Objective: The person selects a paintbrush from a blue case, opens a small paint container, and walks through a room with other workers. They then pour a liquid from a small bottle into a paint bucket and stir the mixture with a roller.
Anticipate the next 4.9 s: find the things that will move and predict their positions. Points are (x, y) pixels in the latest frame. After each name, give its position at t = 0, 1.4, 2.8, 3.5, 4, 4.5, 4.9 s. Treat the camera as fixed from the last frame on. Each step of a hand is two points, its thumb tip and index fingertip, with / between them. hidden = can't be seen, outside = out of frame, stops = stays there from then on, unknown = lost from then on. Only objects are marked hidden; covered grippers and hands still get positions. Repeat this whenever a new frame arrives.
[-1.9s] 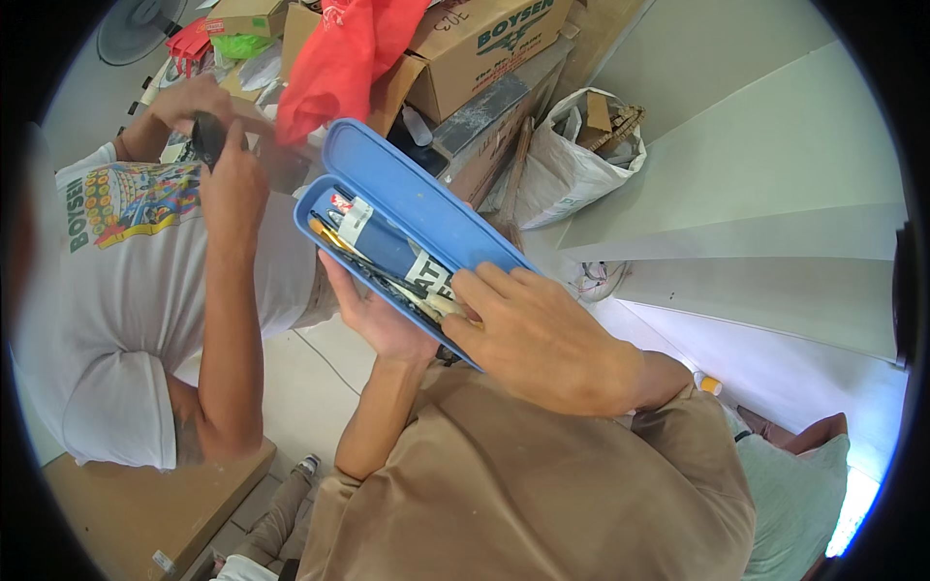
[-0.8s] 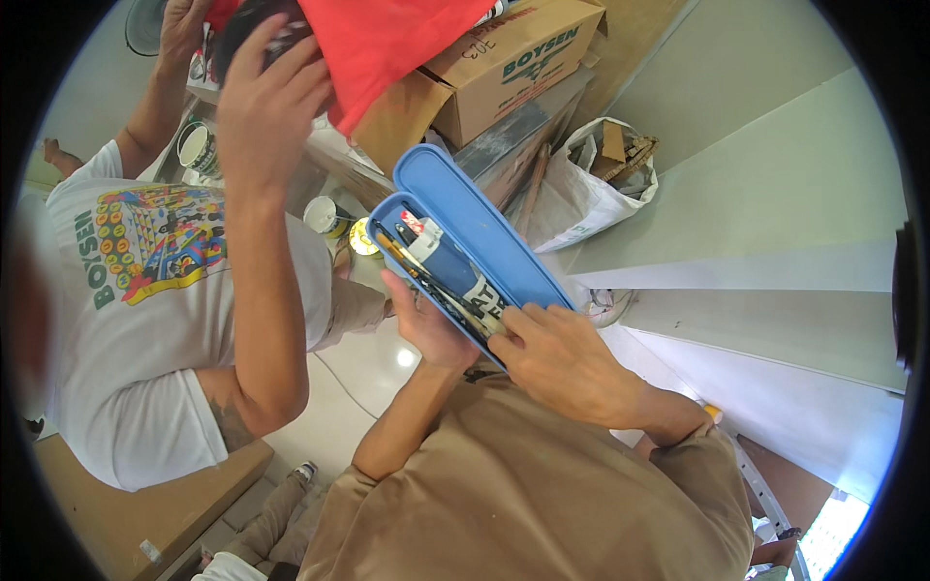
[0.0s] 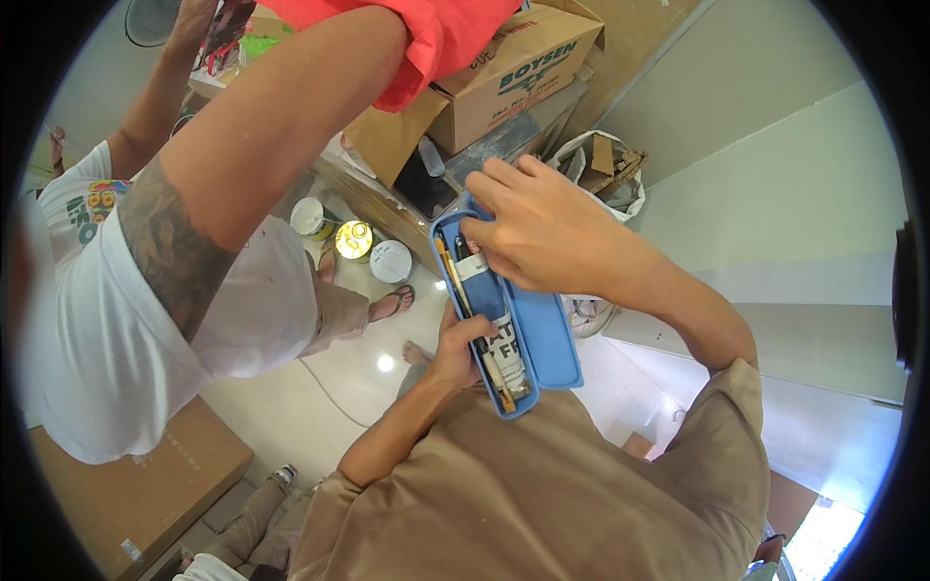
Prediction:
blue plastic brush case: (506, 317) (521, 319) (516, 302) (494, 304) (487, 302) (501, 312) (494, 309)
black-handled flat paintbrush: hidden (535, 280) (557, 274) (495, 265) (497, 313) (478, 327) (440, 347)
left hand: (489, 329)/(492, 283) (482, 325)/(513, 290) (502, 323)/(503, 268) (499, 338)/(482, 278) (438, 309)/(467, 270) (500, 341)/(483, 278) (492, 338)/(473, 278)
right hand: (496, 250)/(483, 234) (547, 227)/(534, 215) (579, 181)/(570, 179) (499, 172)/(494, 168) (504, 229)/(493, 222) (456, 253)/(436, 259) (440, 297)/(424, 274)

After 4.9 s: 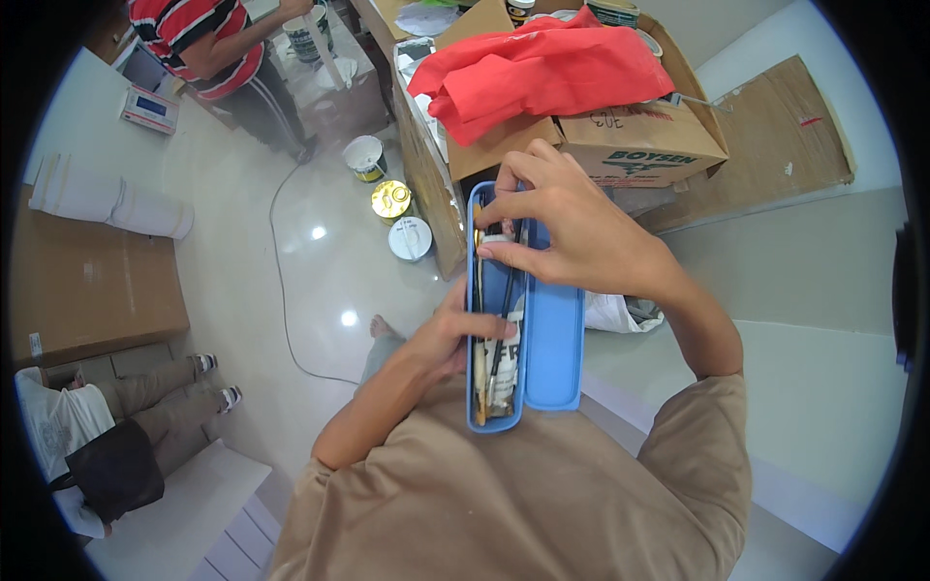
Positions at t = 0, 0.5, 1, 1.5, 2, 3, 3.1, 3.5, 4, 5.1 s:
blue plastic brush case: (523, 308) (508, 292) (499, 287) (501, 296) (494, 297) (494, 304) (495, 304) (488, 299) (420, 272) (353, 126)
cream-handled thin paintbrush: hidden hidden (451, 288) (451, 288) (443, 288) (460, 268) (474, 248) (545, 228) (601, 243) hidden
dark paintbrush with cream-wrapped ferrule: (478, 320) (468, 306) (472, 305) (451, 325) (451, 325) (451, 325) (451, 325) (451, 325) (451, 325) hidden
left hand: (508, 333)/(516, 270) (431, 219)/(507, 238) (410, 220)/(498, 235) (394, 219)/(503, 242) (393, 225)/(497, 245) (423, 231)/(504, 257) (420, 231)/(500, 254) (424, 237)/(484, 245) (427, 248)/(437, 228) (335, 81)/(378, 98)
right hand: (492, 256)/(489, 226) (471, 272)/(468, 225) (474, 245)/(473, 220) (462, 238)/(463, 189) (457, 227)/(448, 208) (523, 163)/(505, 157) (552, 143)/(533, 138) (606, 133)/(598, 137) (680, 193)/(674, 196) (312, 145)/(351, 131)

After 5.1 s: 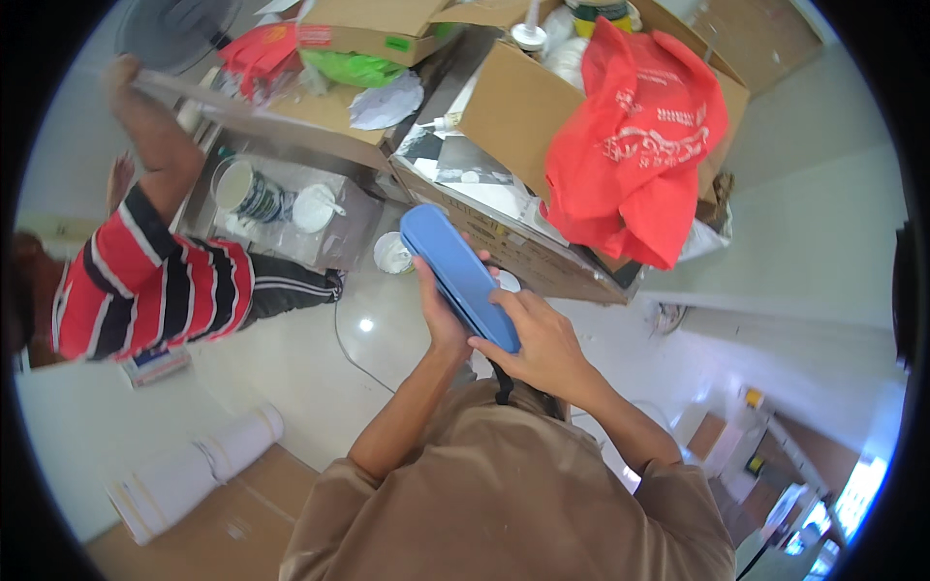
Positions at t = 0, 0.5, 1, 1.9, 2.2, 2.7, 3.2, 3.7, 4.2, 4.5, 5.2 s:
blue plastic brush case: (459, 279) (416, 226) (401, 153) (437, 100) (454, 93) (480, 92) (446, 102) stops
cream-handled thin paintbrush: hidden (498, 308) hidden hidden hidden hidden hidden (624, 476) (658, 483) (699, 473) (755, 374)
left hand: (419, 259)/(466, 238) (404, 204)/(413, 189) (380, 141)/(386, 148) (416, 98)/(406, 103) (428, 93)/(419, 106) (443, 103)/(429, 116) (422, 77)/(407, 61) (618, 481)/(619, 470) (672, 459)/(675, 450) (712, 442)/(717, 436) (748, 353)/(750, 349)
right hand: (479, 345)/(497, 301) (494, 326)/(509, 297) (559, 384)/(558, 371) (533, 398)/(537, 388) (539, 387)/(543, 377) (532, 404)/(540, 392) (564, 446)/(567, 433) (649, 524)/(637, 500) (674, 493)/(671, 483) (714, 482)/(711, 473) (772, 378)/(765, 372)

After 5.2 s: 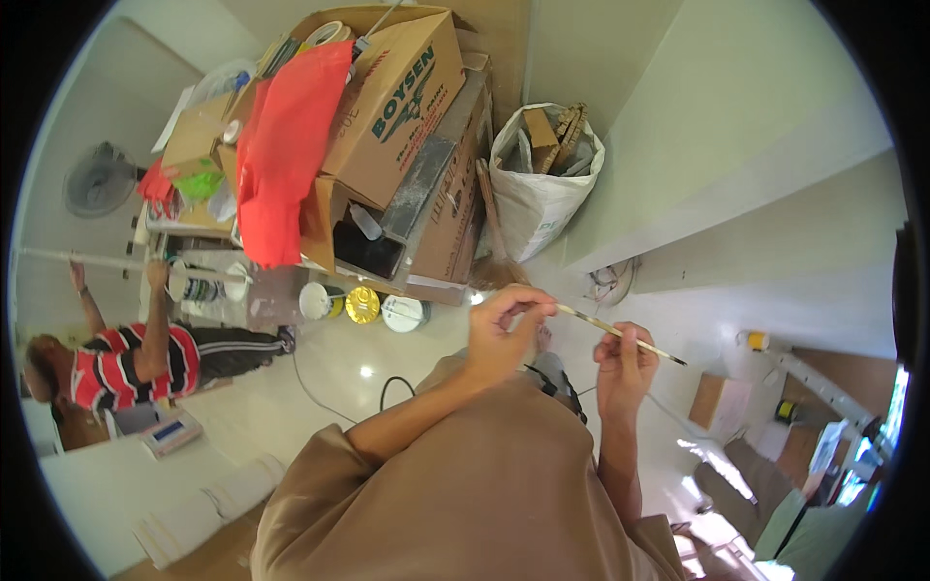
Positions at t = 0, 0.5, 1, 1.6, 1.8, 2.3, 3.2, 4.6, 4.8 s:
cream-handled thin paintbrush: (616, 333) (646, 298) (657, 287) (571, 308) (499, 333) (355, 398) (314, 347) (212, 388) (215, 389)
left hand: (546, 310)/(548, 303) (578, 307)/(563, 291) (579, 312)/(575, 298) (490, 361)/(491, 352) (437, 392)/(436, 377) (337, 440)/(342, 432) (307, 401)/(314, 400) (216, 414)/(223, 411) (217, 414)/(226, 411)
right hand: (632, 333)/(618, 327) (666, 294)/(647, 289) (671, 281)/(654, 275) (575, 307)/(563, 303) (507, 328)/(495, 325) (353, 399)/(351, 398) (303, 356)/(302, 359) (213, 383)/(218, 383) (222, 396)/(223, 391)

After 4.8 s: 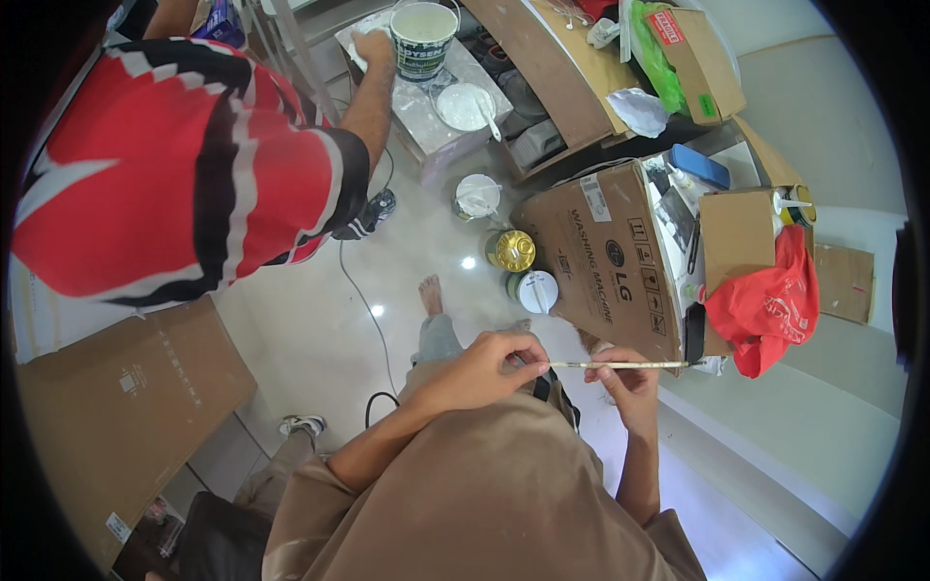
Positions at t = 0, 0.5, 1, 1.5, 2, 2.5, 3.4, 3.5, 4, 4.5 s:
cream-handled thin paintbrush: (616, 365) (634, 363) (617, 388) (585, 360) (576, 288) (600, 352) (705, 438) (712, 442) (698, 451) (703, 448)
left hand: (545, 367)/(544, 364) (491, 314)/(489, 268) (490, 269)/(483, 229) (473, 250)/(474, 238) (524, 232)/(526, 232) (687, 179)/(696, 180) (742, 164)/(745, 167) (777, 184)/(779, 185) (828, 264)/(829, 258) (846, 244)/(843, 236)
right hand: (599, 368)/(596, 358) (604, 358)/(598, 348) (594, 374)/(590, 360) (576, 341)/(568, 334) (570, 281)/(566, 289) (602, 332)/(605, 326) (711, 428)/(716, 424) (719, 432)/(722, 427) (707, 438)/(712, 432) (710, 439)/(712, 432)

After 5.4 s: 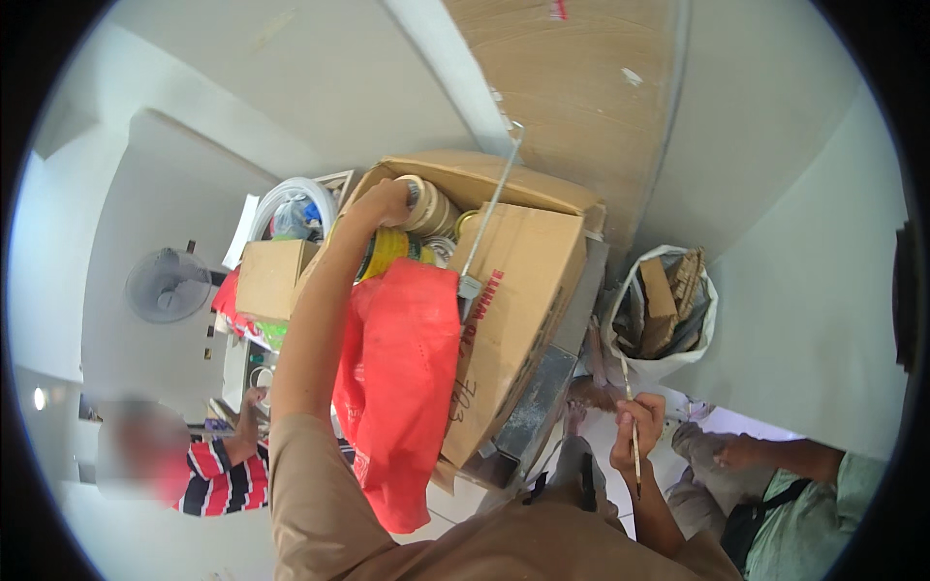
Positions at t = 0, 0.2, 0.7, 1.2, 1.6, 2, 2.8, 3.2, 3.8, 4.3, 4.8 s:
cream-handled thin paintbrush: (634, 426) (635, 412) (634, 396) (627, 357) (655, 341) (556, 436) outside outside (381, 567) (352, 578) outside
left hand: (403, 210)/(400, 202) (399, 208)/(400, 194) (394, 208)/(403, 194) (382, 211)/(393, 196) (256, 386)/(248, 388) (405, 524)/(402, 522) outside/(375, 563) (367, 566)/(378, 560) (364, 562)/(371, 555) (340, 575)/(343, 568) outside
right hand: (625, 413)/(622, 404) (627, 399)/(622, 391) (622, 376)/(617, 371) (618, 345)/(611, 338) (658, 331)/(642, 296) (538, 415)/(537, 403) outside/(373, 580) (380, 578)/(365, 574) (394, 567)/(376, 565) (359, 579)/(350, 578) outside

